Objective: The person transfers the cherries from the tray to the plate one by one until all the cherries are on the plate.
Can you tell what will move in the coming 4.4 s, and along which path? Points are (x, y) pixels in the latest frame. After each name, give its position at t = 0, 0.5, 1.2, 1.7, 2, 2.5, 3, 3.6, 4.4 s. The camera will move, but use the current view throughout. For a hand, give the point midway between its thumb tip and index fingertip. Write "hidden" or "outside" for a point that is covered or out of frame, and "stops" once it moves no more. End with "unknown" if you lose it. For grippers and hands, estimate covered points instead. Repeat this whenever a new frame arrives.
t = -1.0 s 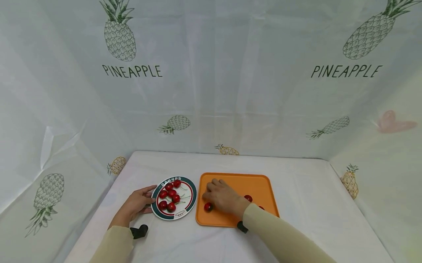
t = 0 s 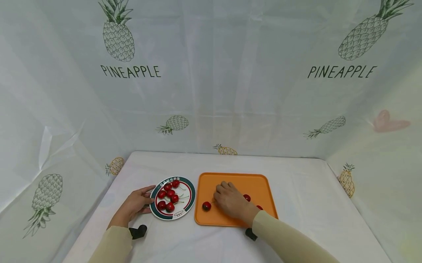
red cherry: (206, 206) (206, 206) (203, 202) (189, 191) (183, 189) (180, 190) stops
right hand: (217, 204) (218, 203) (215, 196) (203, 188) (196, 187) (191, 186) (191, 187) (197, 187) (252, 199)

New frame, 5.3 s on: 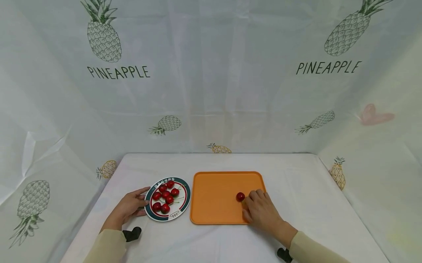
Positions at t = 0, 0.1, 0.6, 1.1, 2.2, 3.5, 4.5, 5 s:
red cherry: (240, 197) (240, 197) (240, 197) (240, 197) (240, 197) (229, 190) (185, 187) (172, 204)
right hand: (249, 211) (248, 212) (248, 208) (246, 214) (249, 212) (241, 199) (196, 190) (183, 203)

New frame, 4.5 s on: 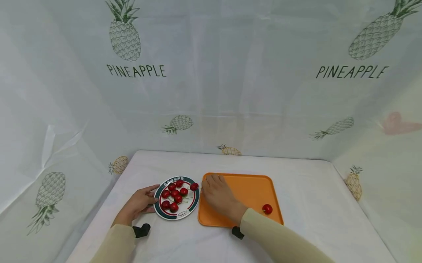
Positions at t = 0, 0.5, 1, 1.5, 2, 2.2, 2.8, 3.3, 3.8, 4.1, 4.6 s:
red cherry: (194, 187) (181, 203) (180, 207) stops
right hand: (206, 191) (192, 203) (190, 203) (191, 202) (214, 196) (230, 199) (259, 213) (268, 217) (281, 221) (280, 217) (282, 220)

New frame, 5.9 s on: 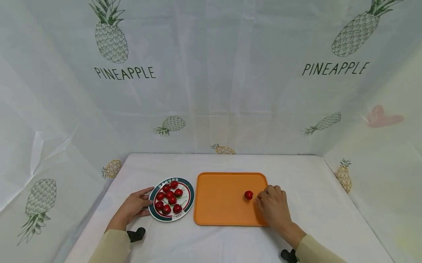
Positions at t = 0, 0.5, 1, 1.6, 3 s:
red cherry: (249, 195) (232, 187) (213, 181) (197, 181) (180, 185)
right hand: (261, 203) (244, 194) (225, 185) (207, 184) (188, 192)

